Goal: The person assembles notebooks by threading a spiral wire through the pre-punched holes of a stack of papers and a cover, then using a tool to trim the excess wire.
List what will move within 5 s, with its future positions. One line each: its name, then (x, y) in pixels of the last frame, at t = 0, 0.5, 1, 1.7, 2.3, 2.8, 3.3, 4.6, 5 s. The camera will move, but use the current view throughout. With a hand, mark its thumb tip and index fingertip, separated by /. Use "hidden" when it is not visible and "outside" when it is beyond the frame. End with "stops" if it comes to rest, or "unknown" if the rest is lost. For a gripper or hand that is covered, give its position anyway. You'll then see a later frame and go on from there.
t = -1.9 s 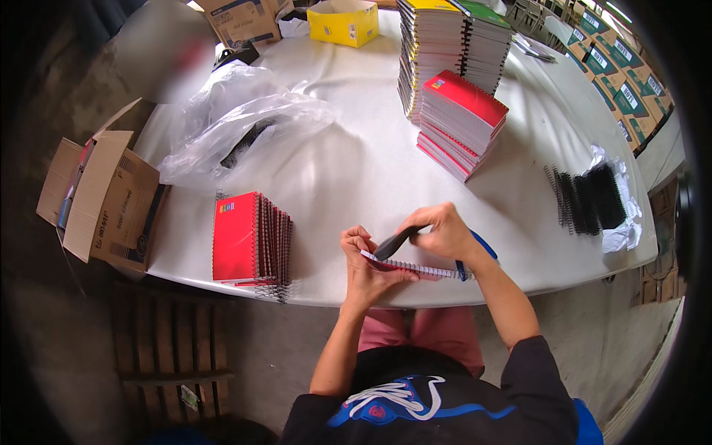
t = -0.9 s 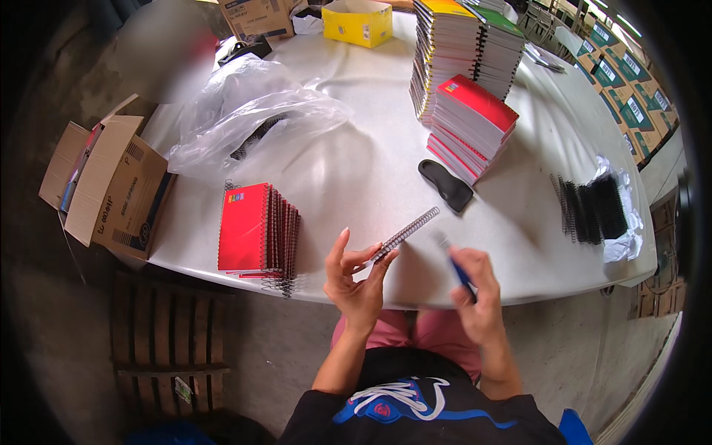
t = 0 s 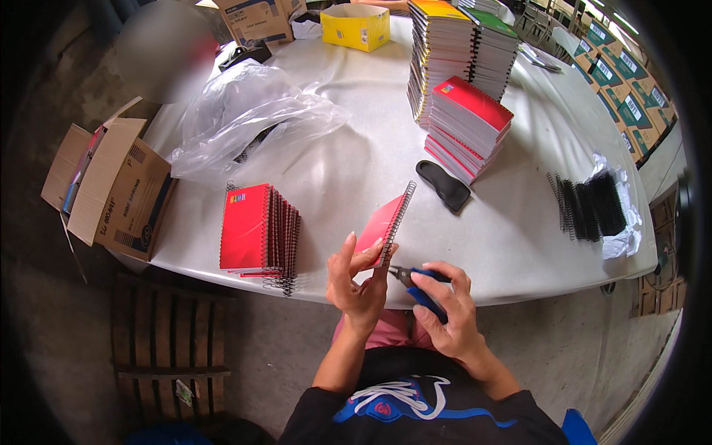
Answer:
blue-handled cutting pliers: (419, 285) (432, 278) (488, 258) stops
red spiral notebook: (383, 228) (376, 228) (309, 253) (238, 231) (243, 228) stops
red notebook: (473, 103) (473, 103) (473, 103) (473, 103) (473, 103) (473, 103) (483, 107) (399, 247) (401, 254)
left hand: (388, 251)/(349, 235) (373, 248)/(322, 234) (269, 286)/(245, 271) (206, 263)/(223, 235) (224, 276)/(239, 247) (216, 282)/(223, 253) (192, 307)/(181, 297) (437, 250)/(417, 248) (441, 258)/(421, 252)
right hand: (414, 309)/(415, 277) (439, 287)/(434, 262) (368, 228)/(368, 192) (270, 170)/(259, 189) (295, 188)/(289, 202) (293, 187)/(295, 186) (497, 111)/(505, 109) (574, 191)/(571, 174) (464, 246)/(460, 239)

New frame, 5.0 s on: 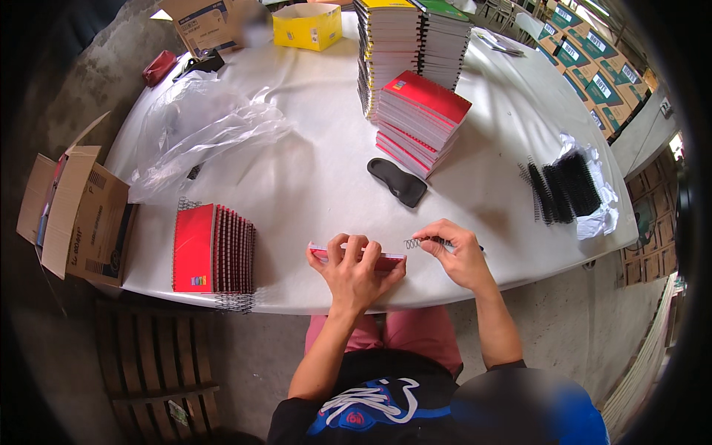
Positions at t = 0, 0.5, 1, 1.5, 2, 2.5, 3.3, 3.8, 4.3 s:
black rubber sole-shaped tool: (397, 181) (397, 181) (397, 181) (393, 175) (407, 245) (413, 236) (357, 229) (446, 193) (441, 205)
blue-handled cutting pliers: (448, 254) (448, 254) (448, 254) (448, 254) (448, 254) (448, 254) (448, 254) (448, 254) (420, 269)
red notebook: (357, 258) (357, 257) (362, 261) (364, 264) (364, 263) (363, 263) (371, 262) (375, 254) (364, 226)
black spiral wire coil: (436, 241) (430, 255) (429, 263) (427, 277) (437, 265) (402, 269) (377, 260) (375, 238) (369, 221)
left hand: (398, 259)/(376, 254) (400, 262)/(374, 255) (395, 266)/(373, 247) (399, 273)/(364, 264) (395, 272)/(363, 260) (388, 272)/(350, 254) (383, 267)/(329, 236) (351, 244)/(340, 231) (355, 249)/(340, 253)
right hand: (421, 245)/(416, 238) (417, 250)/(408, 248) (413, 266)/(403, 253) (412, 189)/(401, 159) (415, 257)/(404, 252) (401, 245)/(387, 236) (367, 239)/(353, 231) (464, 203)/(469, 174) (413, 275)/(412, 246)

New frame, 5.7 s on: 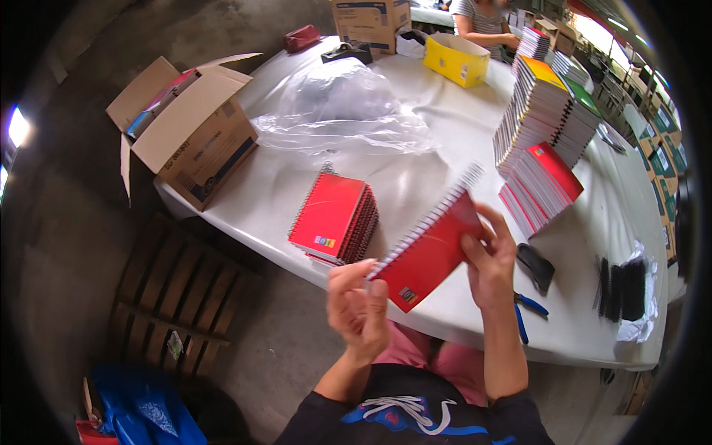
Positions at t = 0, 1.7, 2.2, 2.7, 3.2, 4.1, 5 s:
black rubber sole-shaped tool: (535, 267) (535, 267) (535, 267) (535, 267) (535, 267) (535, 267) (496, 273)
red notebook: (428, 249) (318, 213) stops
red notebook: (555, 170) (580, 170) (460, 276) (459, 271) (456, 279) (458, 278) (459, 284)
black spiral wire coil: (425, 224) (335, 191) hidden hidden hidden hidden hidden
black spiral wire coil: hidden hidden hidden hidden (524, 296) (520, 296) (500, 308)
left hand: (368, 281)/(357, 254) (375, 297)/(340, 276) (477, 294)/(476, 269) (487, 286)/(474, 272) (488, 294)/(474, 279) (482, 292)/(477, 267) (480, 301)/(461, 280)
right hand: (460, 239)/(471, 203) (583, 175)/(599, 177) (536, 281)/(560, 245) (611, 275)/(616, 254) (514, 296)/(511, 287) (500, 299)/(501, 284) (513, 275)/(503, 263)

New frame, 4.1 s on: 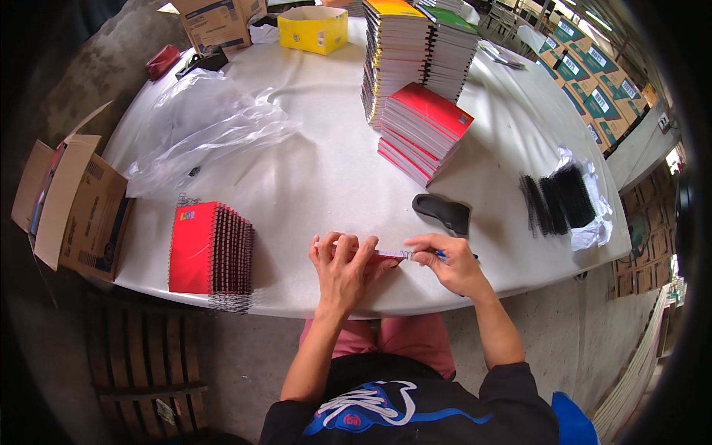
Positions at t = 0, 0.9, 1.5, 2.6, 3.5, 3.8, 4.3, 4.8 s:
black rubber sole-shaped tool: (442, 212) (400, 237) (380, 232) (407, 219) stops
blue-handled cutting pliers: (445, 256) (445, 256) (445, 256) (443, 270) (389, 269) (456, 258) stops
red notebook: (358, 257) (361, 263) (360, 258) (365, 246) (342, 232) (336, 234) (196, 241) (189, 247)
black spiral wire coil: (432, 256) (415, 274) (383, 259) (367, 234) (347, 226) (335, 209) (170, 229) (170, 241)
left hand: (391, 263)/(372, 241) (391, 273)/(360, 260) (377, 266)/(322, 230) (342, 246)/(326, 232) (333, 250)/(271, 233) (292, 253)/(271, 233) (154, 309)/(135, 297) (177, 281)/(169, 264)
right hand: (411, 264)/(407, 248) (420, 233)/(404, 225) (391, 234)/(379, 222) (437, 277)/(445, 247) (386, 280)/(379, 258) (434, 264)/(443, 237) (218, 210)/(218, 180) (255, 193)/(251, 156)

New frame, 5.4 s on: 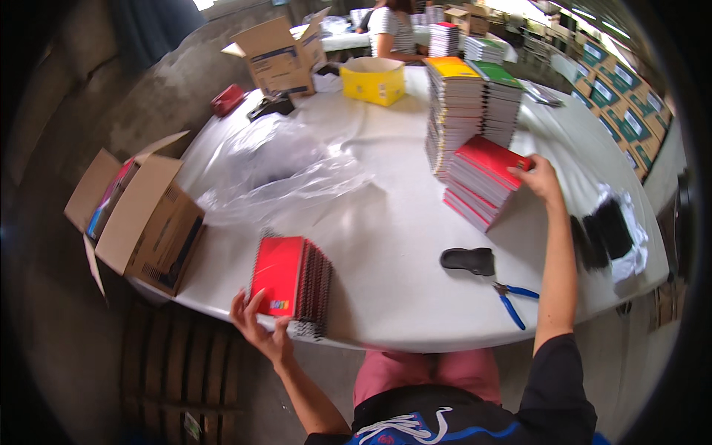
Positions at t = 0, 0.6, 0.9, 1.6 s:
red notebook: (493, 160) (404, 284) (404, 302) (410, 305)
left hand: (290, 314)/(258, 293) (399, 294)/(387, 284) (405, 305)/(406, 301) (444, 306)/(419, 306)
right hand: (509, 169)/(521, 165) (468, 306)/(479, 270) (576, 244)/(582, 230) (463, 301)/(458, 294)

